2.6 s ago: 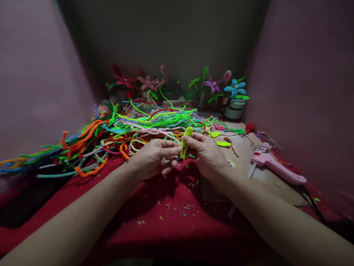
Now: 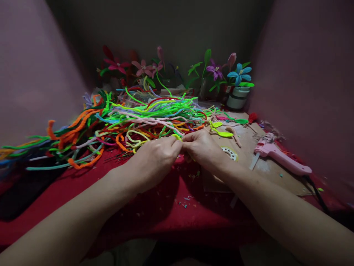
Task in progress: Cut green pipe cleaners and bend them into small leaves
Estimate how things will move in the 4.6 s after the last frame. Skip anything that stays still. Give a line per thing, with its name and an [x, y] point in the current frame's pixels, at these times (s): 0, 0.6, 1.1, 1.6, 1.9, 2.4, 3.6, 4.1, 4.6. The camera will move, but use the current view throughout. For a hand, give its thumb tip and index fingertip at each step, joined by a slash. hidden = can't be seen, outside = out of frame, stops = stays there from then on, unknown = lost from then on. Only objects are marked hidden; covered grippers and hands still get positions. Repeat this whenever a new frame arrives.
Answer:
neon yellow-green pipe cleaner leaf: [178, 137] [180, 136] [180, 135] [185, 132] [183, 131] [185, 137] [180, 128] [180, 130] [180, 140]
left hand: [172, 151]/[176, 154] [182, 138]/[175, 127] [188, 144]/[188, 134] [188, 143]/[183, 139] [184, 140]/[182, 147] [183, 145]/[181, 146] [181, 140]/[179, 139] [178, 141]/[182, 141] [182, 146]/[178, 147]
right hand: [180, 147]/[184, 153] [178, 140]/[181, 146] [181, 139]/[186, 146] [184, 136]/[188, 143] [181, 135]/[184, 141] [184, 146]/[183, 149] [180, 134]/[181, 137] [176, 137]/[184, 140] [179, 131]/[182, 136]

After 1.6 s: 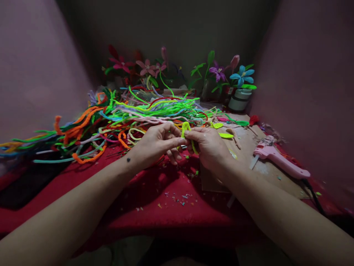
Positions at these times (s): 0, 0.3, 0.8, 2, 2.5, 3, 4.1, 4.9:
neon yellow-green pipe cleaner leaf: [186, 132] [184, 130] [185, 136] [181, 128] [181, 130] [181, 139] [184, 137] [182, 133]
left hand: [188, 142]/[183, 138] [184, 139]/[182, 146] [183, 144]/[181, 145] [182, 139]/[180, 138] [179, 140]/[183, 140] [182, 146]/[179, 146] [184, 145]/[177, 151] [183, 142]/[176, 148]
right hand: [185, 136]/[188, 142] [182, 134]/[184, 140] [184, 145]/[183, 148] [180, 134]/[182, 136] [177, 136]/[184, 140] [179, 130]/[182, 135] [182, 127]/[187, 135] [185, 122]/[188, 133]

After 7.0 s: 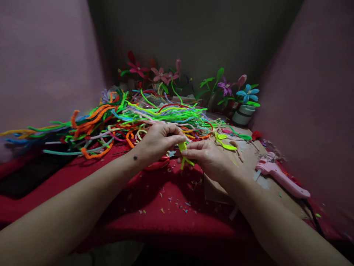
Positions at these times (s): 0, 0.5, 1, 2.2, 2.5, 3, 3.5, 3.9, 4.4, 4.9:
neon yellow-green pipe cleaner leaf: [183, 149] [184, 142] [188, 132] [190, 138] [188, 139] [191, 138] [190, 140] [189, 140] [186, 139] [185, 135]
left hand: [185, 138]/[183, 144] [188, 143]/[181, 147] [188, 137]/[183, 143] [181, 145]/[182, 148] [180, 144]/[182, 149] [182, 144]/[186, 148] [182, 148]/[183, 151] [181, 149]/[184, 151] [184, 149]/[185, 152] [187, 143]/[183, 145]
right hand: [180, 154]/[184, 161] [185, 148]/[185, 151] [185, 139]/[189, 140] [187, 144]/[187, 147] [185, 144]/[187, 145] [189, 145]/[189, 146] [189, 147]/[189, 148] [188, 148]/[186, 149] [184, 146]/[187, 150] [186, 145]/[187, 151]

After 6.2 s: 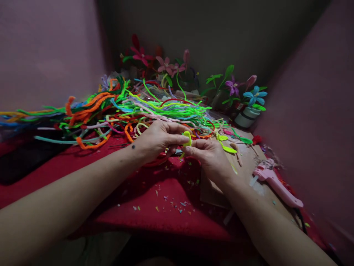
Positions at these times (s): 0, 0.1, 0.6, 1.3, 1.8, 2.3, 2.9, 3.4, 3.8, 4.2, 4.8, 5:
neon yellow-green pipe cleaner leaf: [187, 139] [187, 140] [186, 148] [187, 147] [186, 148] [185, 146] [183, 151] [181, 152] [182, 151] [192, 137] [194, 139] [198, 136]
left hand: [190, 141]/[190, 142] [189, 138]/[190, 141] [188, 139]/[187, 143] [190, 142]/[185, 150] [189, 141]/[186, 150] [188, 141]/[187, 146] [183, 141]/[183, 145] [182, 142]/[184, 145] [186, 141]/[179, 149] [188, 140]/[183, 145] [179, 145]/[179, 151] [184, 137]/[182, 142]
right hand: [183, 148]/[184, 155] [183, 149]/[183, 156] [180, 154]/[187, 161] [181, 153]/[186, 160] [180, 154]/[184, 162] [179, 152]/[181, 158] [177, 158]/[182, 165] [175, 160]/[180, 168] [175, 159]/[183, 167] [186, 146]/[187, 149] [185, 146]/[186, 150] [191, 142]/[193, 143]

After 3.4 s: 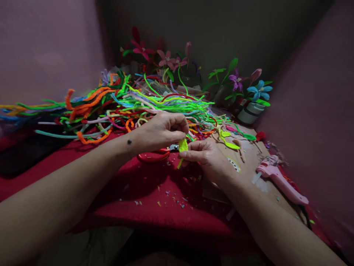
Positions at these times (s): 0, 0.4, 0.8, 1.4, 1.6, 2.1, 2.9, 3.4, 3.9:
neon yellow-green pipe cleaner leaf: [183, 146] [184, 145] [194, 131] [196, 134] [200, 131] stops
left hand: [185, 137]/[187, 139] [188, 136]/[181, 143] [191, 135]/[185, 140] [181, 140]/[181, 146] [186, 132]/[184, 137] [195, 143]/[193, 146] [193, 136]/[186, 146] [196, 141]/[192, 145] [197, 147]/[192, 149]
right hand: [177, 155]/[182, 163] [178, 153]/[185, 162] [189, 140]/[189, 144] [188, 141]/[188, 144] [193, 136]/[195, 138] [193, 136]/[194, 138] [192, 135]/[196, 143] [197, 133]/[197, 137] [194, 135]/[197, 144]

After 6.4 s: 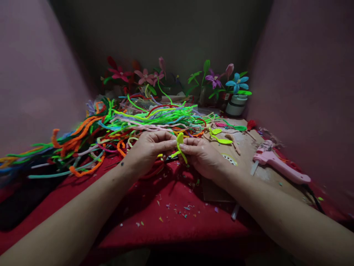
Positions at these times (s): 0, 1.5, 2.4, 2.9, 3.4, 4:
neon yellow-green pipe cleaner leaf: [180, 142] [179, 143] [179, 146] [181, 139] [189, 132] [187, 140]
red-handled scissors: [164, 160] [164, 160] [164, 160] [162, 158] [151, 155] [153, 152]
left hand: [179, 143]/[176, 147] [177, 138]/[176, 141] [178, 139]/[176, 147] [151, 158]/[152, 161] [144, 156]/[144, 156] [143, 147]/[142, 153]
right hand: [177, 147]/[182, 150] [185, 140]/[178, 143] [180, 142]/[181, 145] [185, 137]/[186, 138] [193, 130]/[195, 131] [187, 138]/[195, 143]

